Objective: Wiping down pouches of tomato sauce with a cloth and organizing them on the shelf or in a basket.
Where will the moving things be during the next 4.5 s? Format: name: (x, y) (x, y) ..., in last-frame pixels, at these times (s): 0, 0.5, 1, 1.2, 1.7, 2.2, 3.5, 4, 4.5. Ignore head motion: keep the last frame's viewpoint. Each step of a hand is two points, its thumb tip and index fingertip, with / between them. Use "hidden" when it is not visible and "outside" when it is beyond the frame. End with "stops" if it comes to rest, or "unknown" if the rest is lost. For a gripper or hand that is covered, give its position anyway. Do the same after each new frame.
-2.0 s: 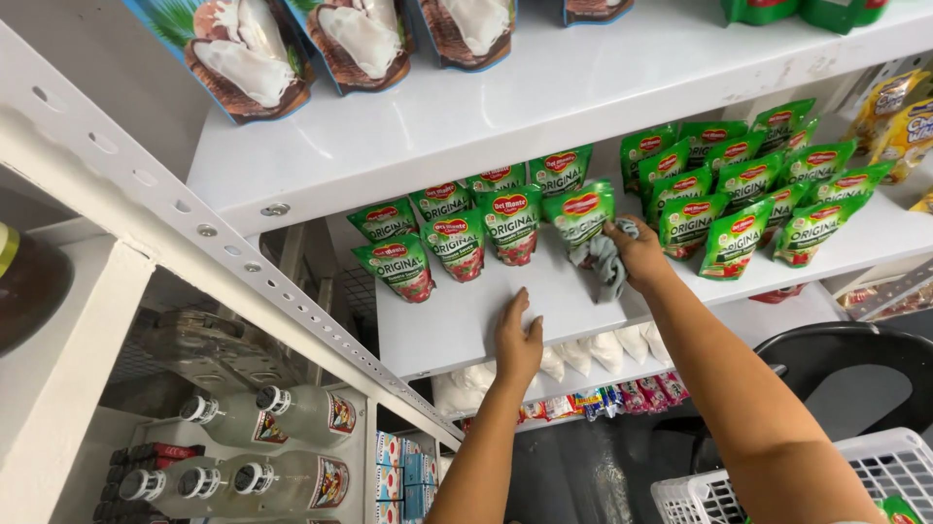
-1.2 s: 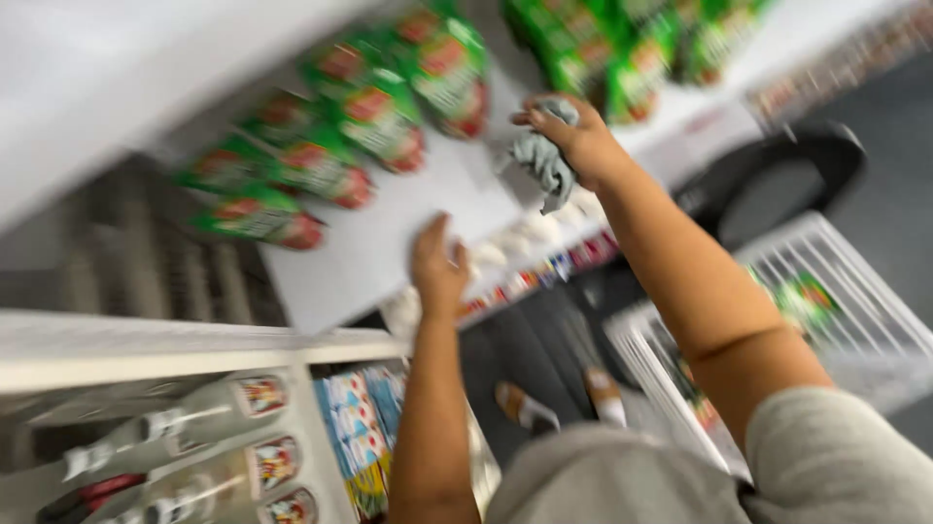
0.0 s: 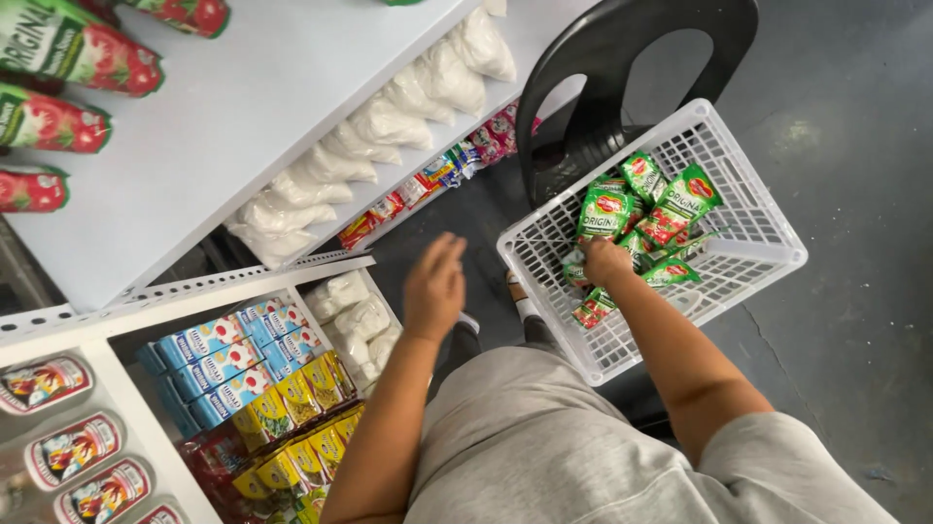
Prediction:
grey wiping cloth: (576, 269) (542, 259) (365, 282) (346, 354) (415, 346) (340, 335) (129, 243) (88, 237) (69, 217)
green tomato sauce pouch: (604, 215) (506, 287) (357, 302) (279, 316) (308, 294) (233, 312) (31, 208) (30, 196) (15, 175)
left hand: (455, 266)/(462, 239) (503, 280)/(518, 289) (351, 323)/(382, 309) (272, 352)/(285, 315) (268, 369)/(298, 336) (174, 391)/(200, 357) (53, 260)/outside (80, 257)/outside (64, 241)/outside
right hand: (585, 262)/(580, 251) (531, 263)/(524, 246) (372, 303)/(352, 275) (361, 374)/(332, 363) (373, 294)/(377, 296) (303, 310)/(308, 299) (79, 251)/(69, 213) (73, 259)/(56, 204) (76, 238)/(45, 176)

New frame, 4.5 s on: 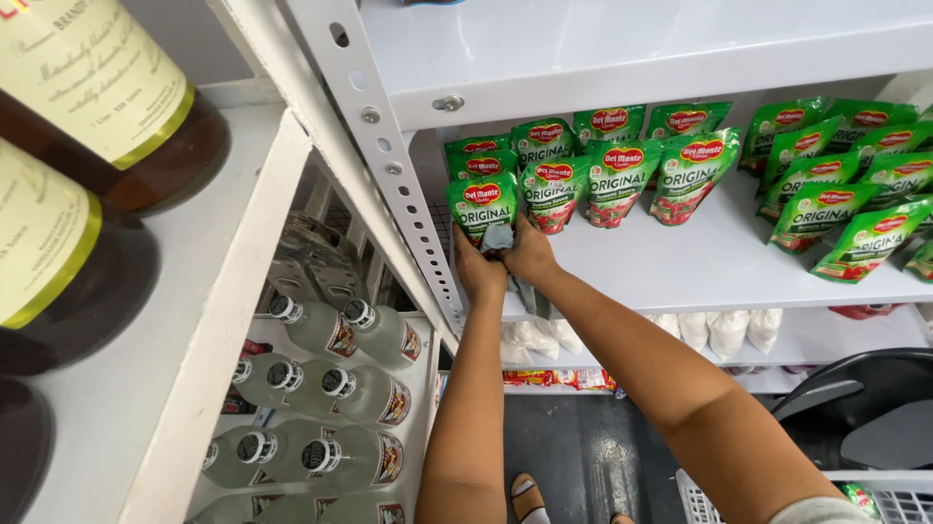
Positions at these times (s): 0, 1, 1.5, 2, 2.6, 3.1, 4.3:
grey wiping cloth: (500, 242) (868, 518) (819, 516) outside (904, 482) (722, 391) (605, 335)
green tomato sauce pouch: (484, 208) (461, 220) stops
green tomato sauce pouch: (814, 510) (814, 510) (814, 510) (840, 491) outside (795, 478) (600, 294)
left hand: (494, 251)/(456, 221) (612, 351)/(594, 322) (676, 449)/(693, 429) (688, 471)/(705, 452) (838, 474)/(845, 460) (696, 422)/(725, 413) (566, 275)/(573, 283)
right hand: (496, 254)/(509, 218) (848, 498)/(863, 502) (812, 520)/(845, 517) outside/(790, 523) (920, 497)/(885, 431) (721, 419)/(714, 381) (577, 347)/(589, 289)

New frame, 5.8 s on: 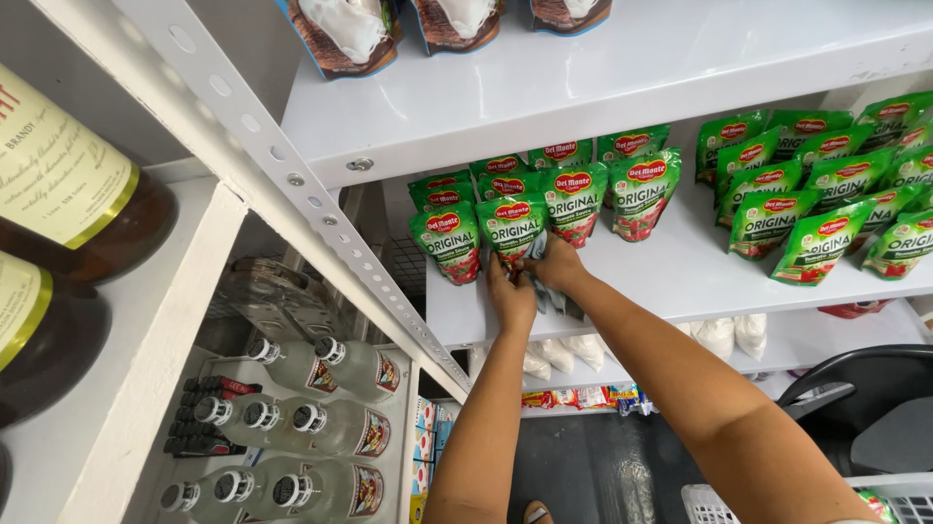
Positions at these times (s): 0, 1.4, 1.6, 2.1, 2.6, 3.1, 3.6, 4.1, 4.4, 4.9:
grey wiping cloth: (548, 288) outside outside outside (648, 495) (625, 462) outside (669, 491) (660, 372) (605, 270)
green tomato sauce pouch: hidden hidden outside outside (684, 431) (630, 443) (579, 421) (615, 390) (635, 313) (579, 224)
left hand: (521, 277)/(493, 255) (689, 445)/(701, 416) (703, 465)/(713, 443) outside/(831, 515) (682, 474)/(684, 440) (626, 461)/(640, 435) (563, 455)/(579, 426) (593, 386)/(609, 371) (621, 306)/(625, 304) (587, 270)/(559, 246)
right hand: (517, 263)/(534, 243) outside outside outside (669, 523)/(661, 479) (655, 483)/(636, 451) (637, 459)/(614, 456) (655, 459)/(663, 461) (637, 354)/(643, 309) (588, 257)/(600, 241)

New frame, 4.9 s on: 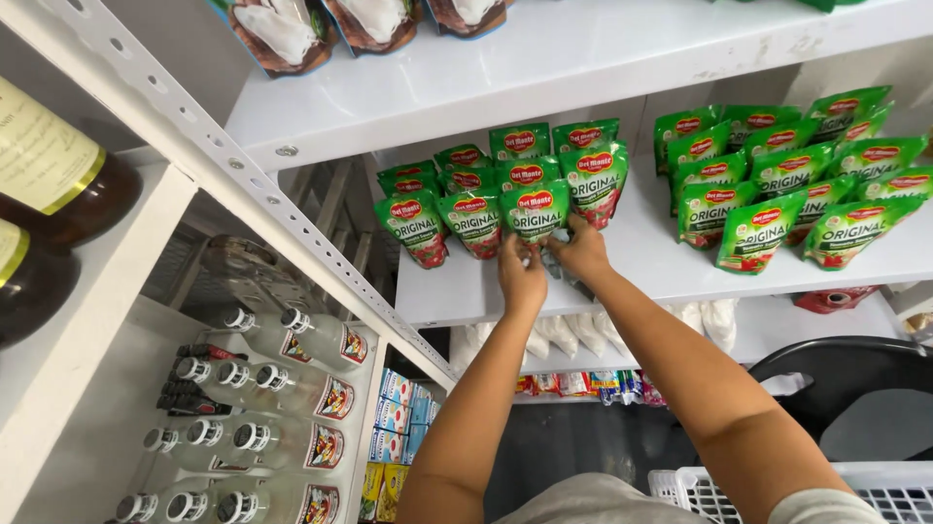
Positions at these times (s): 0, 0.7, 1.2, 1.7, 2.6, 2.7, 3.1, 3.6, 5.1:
grey wiping cloth: (560, 259) (565, 247) (862, 508) outside outside outside outside (684, 423) (618, 400)
green tomato sauce pouch: outside outside outside outside outside outside outside (636, 397) (547, 368)
left hand: (538, 256)/(515, 234) (548, 271)/(519, 240) (604, 365)/(590, 333) (644, 471)/(662, 458) (625, 487)/(637, 474) (630, 487)/(643, 474) (707, 498)/(709, 476) (632, 404)/(629, 389) (510, 368)/(535, 337)
right hand: (543, 246)/(557, 233) (551, 249)/(564, 231) (834, 499)/(845, 497) outside outside outside outside (714, 425)/(702, 391) (630, 404)/(618, 395)

